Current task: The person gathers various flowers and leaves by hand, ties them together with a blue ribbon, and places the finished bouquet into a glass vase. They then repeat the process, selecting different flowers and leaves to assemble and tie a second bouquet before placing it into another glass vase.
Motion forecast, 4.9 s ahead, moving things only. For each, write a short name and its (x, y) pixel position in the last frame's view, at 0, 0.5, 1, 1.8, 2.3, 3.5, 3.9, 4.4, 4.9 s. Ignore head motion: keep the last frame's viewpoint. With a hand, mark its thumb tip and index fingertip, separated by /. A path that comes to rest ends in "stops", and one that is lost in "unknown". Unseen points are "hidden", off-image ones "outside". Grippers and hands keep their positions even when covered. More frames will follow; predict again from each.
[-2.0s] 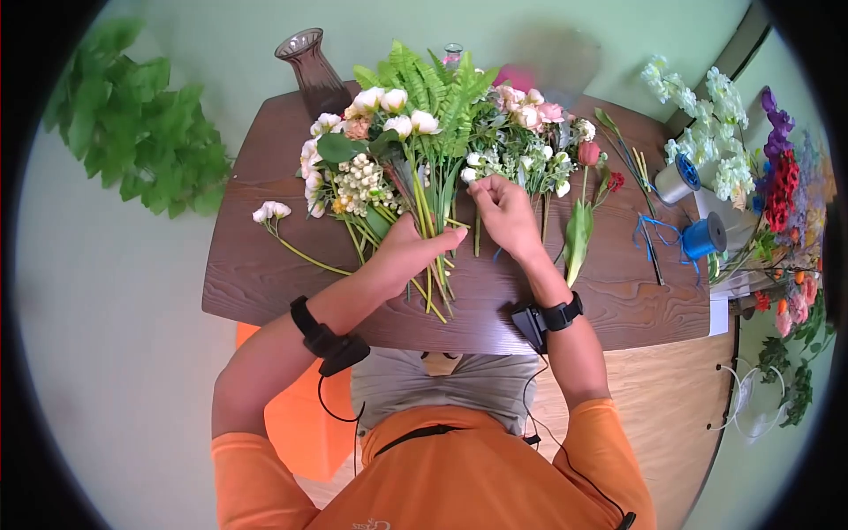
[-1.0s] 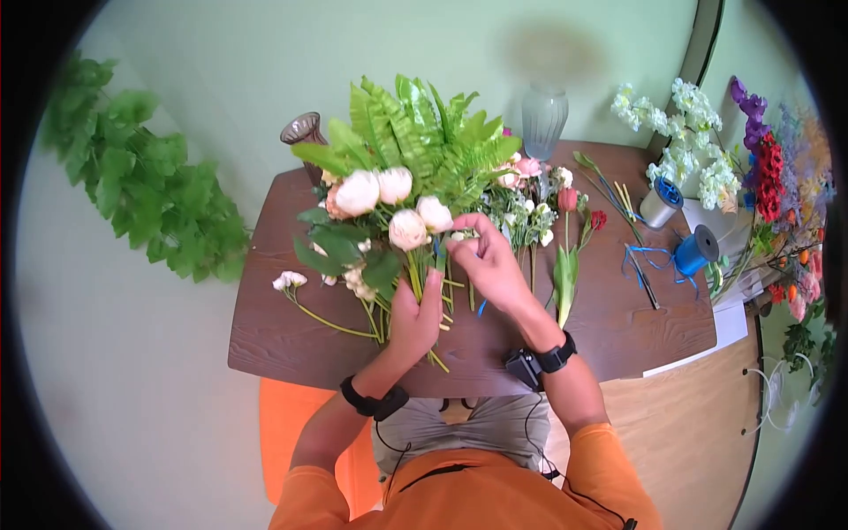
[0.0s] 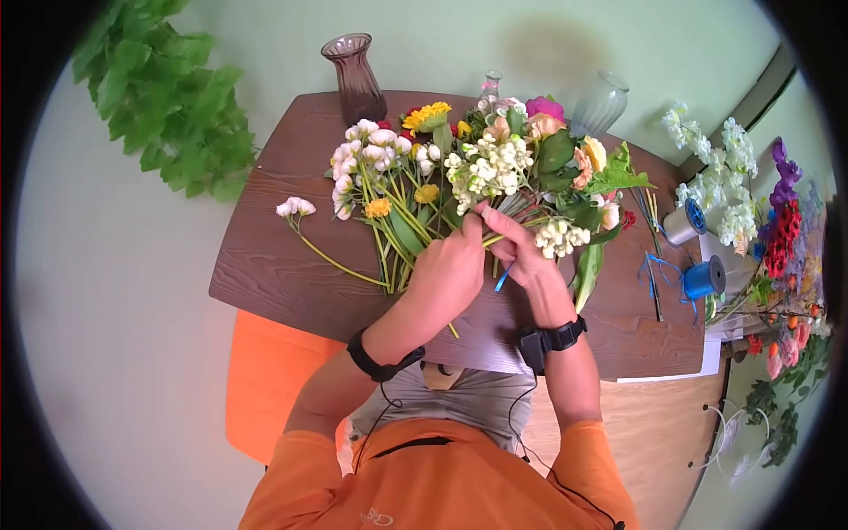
bouquet of white flowers and ferns: (523, 185) (538, 194) (540, 192) (546, 190) (520, 198) (473, 167) (488, 150) (534, 154) (530, 167)
short blue ribbon piece: (504, 276) (517, 277) (517, 279) (515, 277) (513, 286) (518, 278) (526, 274) (526, 264) (524, 265)
left hand: (477, 249)/(470, 216) (491, 271)/(487, 246) (476, 259)/(483, 240) (491, 236)/(490, 224) (502, 272)/(500, 251) (477, 233)/(480, 239) (483, 209)/(485, 230) (506, 216)/(496, 237) (504, 222)/(504, 240)
right hand: (486, 216)/(486, 216) (497, 211)/(488, 212) (493, 216)/(488, 210) (495, 214)/(484, 212) (477, 239)/(475, 244) (495, 210)/(484, 221) (508, 203)/(491, 205) (522, 202)/(521, 219) (507, 206)/(498, 204)

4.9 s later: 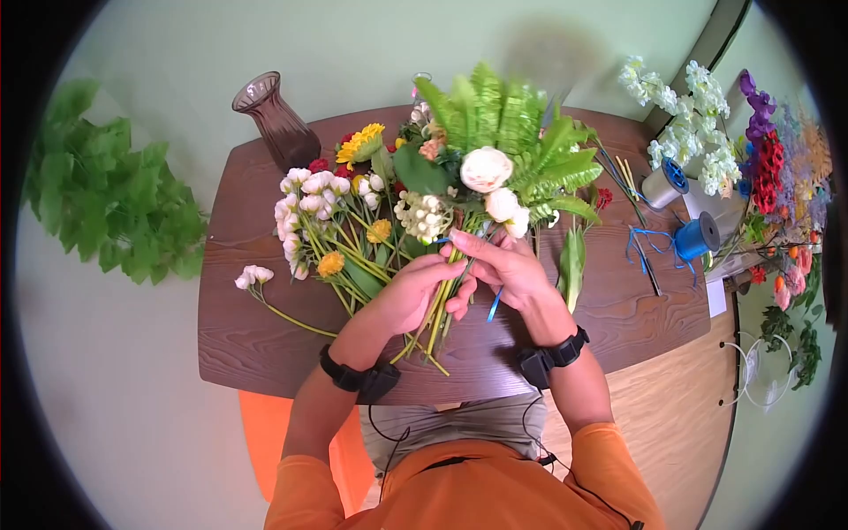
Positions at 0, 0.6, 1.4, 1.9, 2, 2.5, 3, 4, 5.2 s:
bouquet of white flowers and ferns: (480, 183) (484, 196) (429, 187) (447, 191) (451, 198) (467, 207) (467, 207) (450, 197) (450, 188)
short blue ribbon piece: (497, 297) (495, 298) (402, 262) (412, 280) (413, 282) (418, 289) (413, 286) hidden hidden
left hand: (464, 255)/(469, 274) (457, 259)/(462, 256) (414, 246)/(432, 262) (422, 256)/(437, 266) (424, 262)/(438, 270) (429, 267)/(437, 281) (422, 275)/(434, 284) (438, 257)/(439, 246) (437, 249)/(438, 237)
right hand: (462, 237)/(453, 232) (459, 247)/(460, 219) (463, 249)/(467, 258) (451, 277)/(451, 262) (445, 288)/(437, 268) (445, 292)/(420, 269) (431, 291)/(412, 273) (442, 253)/(440, 252) (446, 251)/(446, 244)

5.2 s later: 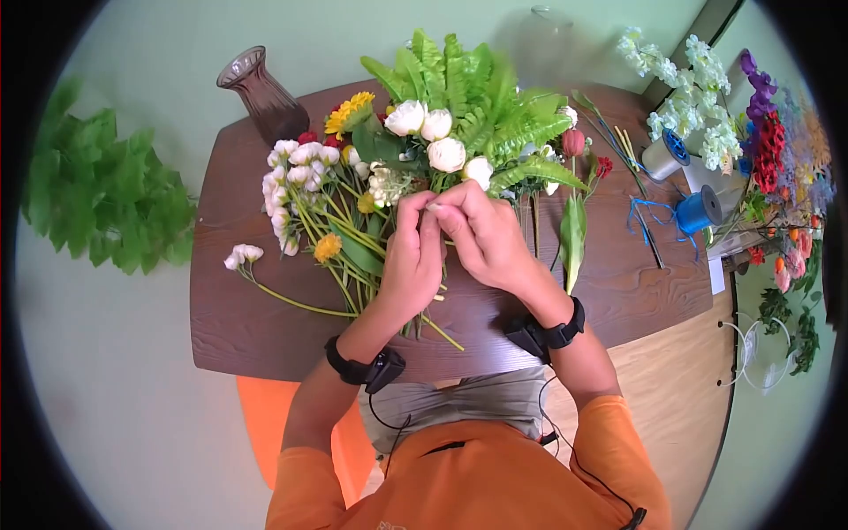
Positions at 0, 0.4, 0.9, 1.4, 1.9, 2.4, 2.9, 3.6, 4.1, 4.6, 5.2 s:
bouquet of white flowers and ferns: (444, 148) (434, 154) (433, 155) (436, 154) (437, 156) (436, 157) (431, 157) (424, 157) (420, 160) (413, 159) (427, 162)
short blue ribbon piece: hidden hidden (462, 232) (472, 209) (456, 202) (432, 210) (424, 208) (432, 212) (431, 211) (435, 206) (443, 218)
left hand: (432, 214)/(433, 203) (431, 210)/(444, 206) (428, 209)/(445, 205) (434, 213)/(449, 207) (434, 216)/(449, 206) (434, 218)/(447, 205) (431, 218)/(445, 207) (423, 213)/(441, 206) (428, 217)/(436, 215) (426, 218)/(435, 219) (434, 221)/(441, 227)
right hand: (441, 214)/(441, 206) (441, 215)/(438, 197) (488, 226)/(477, 198) (470, 205)/(462, 194) (458, 205)/(455, 196) (452, 211)/(447, 197) (447, 225)/(434, 200) (447, 212)/(442, 207) (445, 213)/(452, 202) (446, 225)/(444, 212) (456, 227)/(456, 219)

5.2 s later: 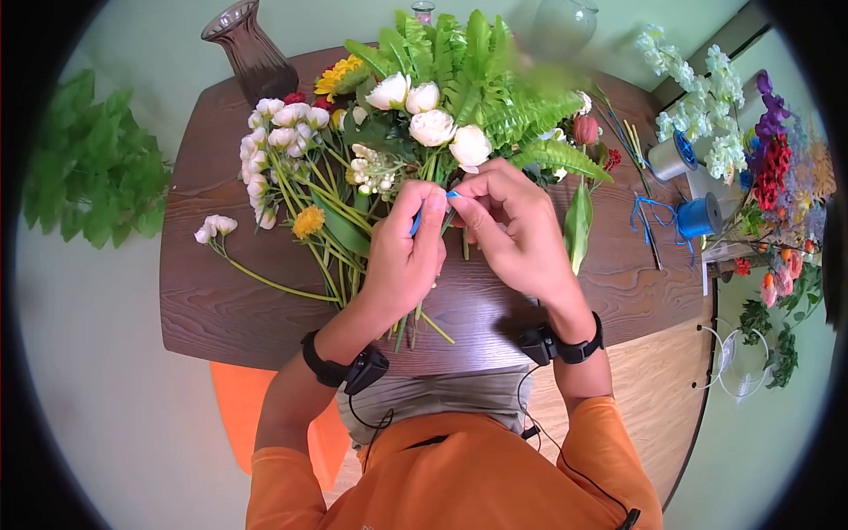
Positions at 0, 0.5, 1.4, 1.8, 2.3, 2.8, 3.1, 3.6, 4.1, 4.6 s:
bouquet of white flowers and ferns: (435, 130) (435, 128) (431, 127) (438, 132) (439, 130) (439, 131) (439, 133) (455, 132) (461, 130) (457, 138)
left hand: (437, 199)/(443, 206) (436, 200)/(446, 209) (432, 204)/(443, 210) (436, 204)/(446, 211) (439, 204)/(447, 212) (430, 195)/(443, 206) (435, 193)/(450, 183) (419, 181)/(424, 170) (406, 179)/(414, 181) (435, 189)/(456, 207)
right hand: (463, 208)/(464, 199) (458, 227)/(460, 210) (456, 208)/(459, 198) (464, 218)/(467, 212) (465, 236)/(464, 214) (461, 199)/(462, 197) (467, 185)/(465, 185) (476, 187)/(475, 188) (493, 177)/(487, 186) (488, 180)/(483, 187)

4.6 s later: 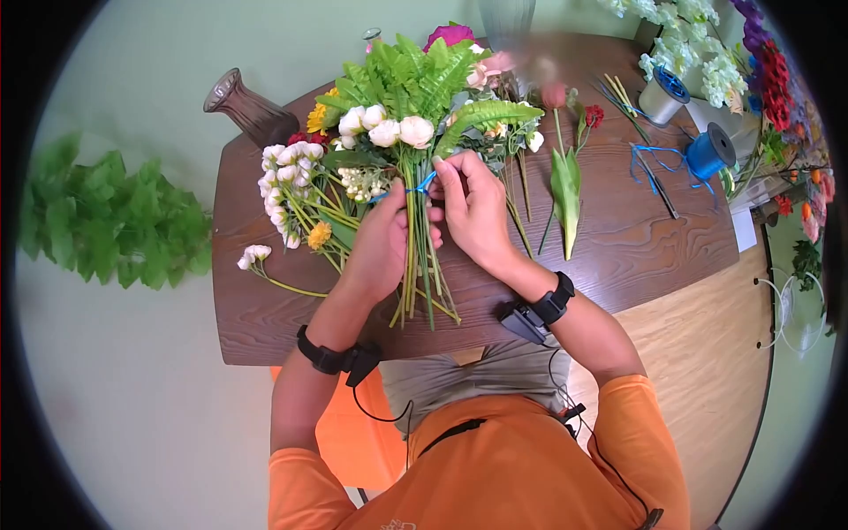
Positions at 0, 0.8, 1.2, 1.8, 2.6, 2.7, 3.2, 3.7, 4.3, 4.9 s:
short blue ribbon piece: (419, 188) (422, 191) (423, 190) (427, 190) (419, 191) (420, 192) (417, 183) (414, 189) (422, 180) (413, 170)
left hand: (399, 186)/(426, 197) (399, 192)/(434, 210) (407, 197)/(437, 205) (409, 197)/(435, 203) (387, 187)/(391, 189) (386, 190)/(389, 191) (383, 173)/(382, 178) (392, 168)/(391, 177) (409, 184)/(412, 184) (418, 182)/(420, 185)
right hand: (442, 166)/(443, 174) (440, 168)/(441, 177) (443, 167)/(442, 174) (446, 165)/(445, 174) (446, 166)/(444, 174) (445, 166)/(444, 174) (451, 164)/(445, 174) (447, 160)/(439, 175) (440, 164)/(435, 174) (423, 196)/(424, 195)

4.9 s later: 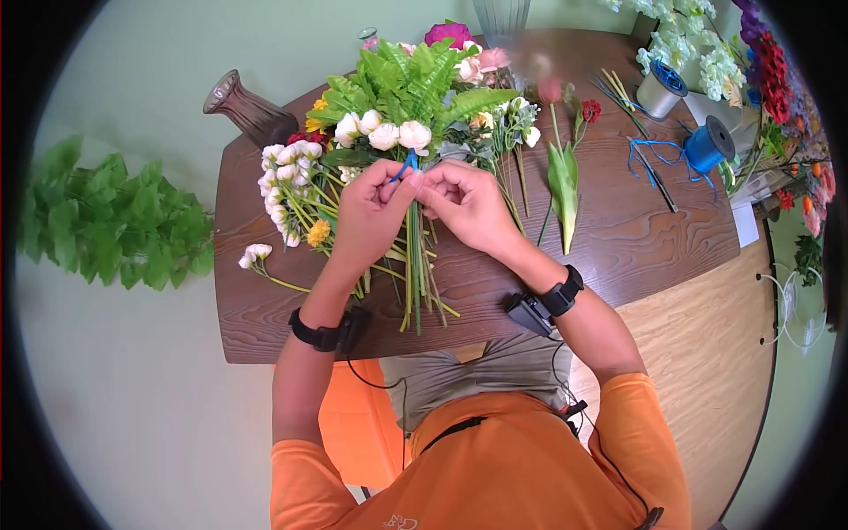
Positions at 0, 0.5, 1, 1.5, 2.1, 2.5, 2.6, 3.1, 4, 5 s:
short blue ribbon piece: (408, 167) (403, 194) (400, 182) (410, 182) (421, 182) (422, 184) (421, 185) (418, 184) (423, 185) (410, 193)
left hand: (413, 178)/(415, 181) (387, 179)/(396, 186) (374, 169)/(392, 179) (429, 172)/(436, 166) (394, 206)/(400, 190) (396, 207)/(401, 196) (399, 205)/(404, 192) (402, 201)/(403, 193) (400, 205)/(403, 195) (408, 206)/(403, 198)
right hand: (419, 192)/(420, 191) (421, 184)/(418, 189) (415, 196)/(415, 193) (418, 196)/(415, 193) (414, 196)/(416, 197) (419, 193)/(416, 192) (418, 193)/(416, 192) (417, 191)/(418, 191) (417, 193)/(419, 192) (424, 209)/(417, 195)

